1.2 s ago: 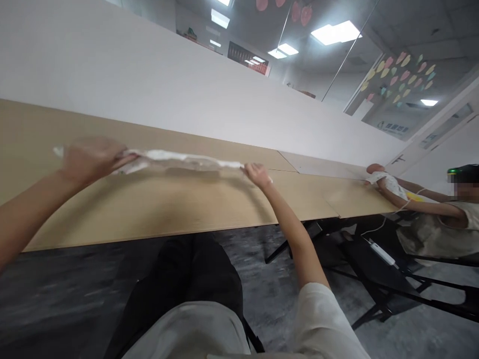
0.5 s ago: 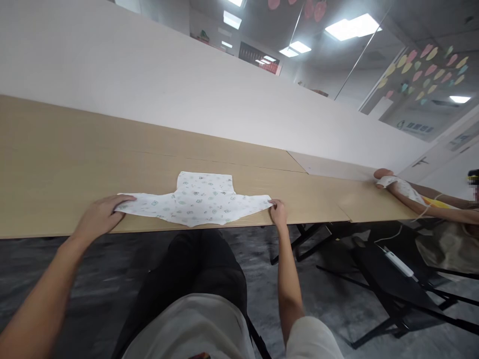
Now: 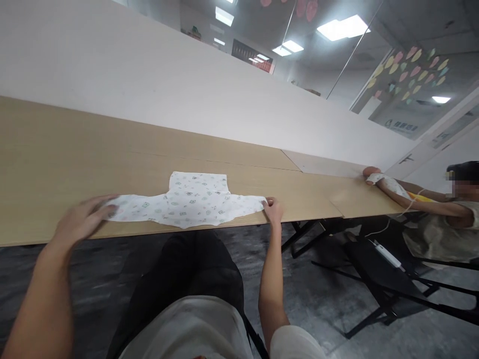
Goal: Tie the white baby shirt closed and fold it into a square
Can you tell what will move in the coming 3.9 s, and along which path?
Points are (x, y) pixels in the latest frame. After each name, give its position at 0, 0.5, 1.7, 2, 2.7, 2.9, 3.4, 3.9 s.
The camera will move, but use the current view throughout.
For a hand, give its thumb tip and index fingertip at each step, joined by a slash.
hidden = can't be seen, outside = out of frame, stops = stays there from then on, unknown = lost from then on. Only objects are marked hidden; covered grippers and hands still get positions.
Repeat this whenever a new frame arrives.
white patterned baby shirt: (195, 201) (194, 200) (196, 200) (197, 196) (200, 198) (198, 200) (196, 195) (194, 190)
left hand: (112, 206)/(119, 198) (124, 205)/(118, 194) (144, 173)/(136, 165) (213, 197)/(218, 189) (172, 217)/(181, 210) (156, 220)/(167, 209) (160, 203)/(164, 198) (169, 180)/(165, 182)
right hand: (266, 201)/(266, 199) (225, 181)/(221, 173) (193, 271)/(187, 264) (196, 270)/(188, 267) (226, 239)/(218, 235) (237, 219)/(229, 211) (236, 203)/(231, 201) (224, 184)/(222, 181)

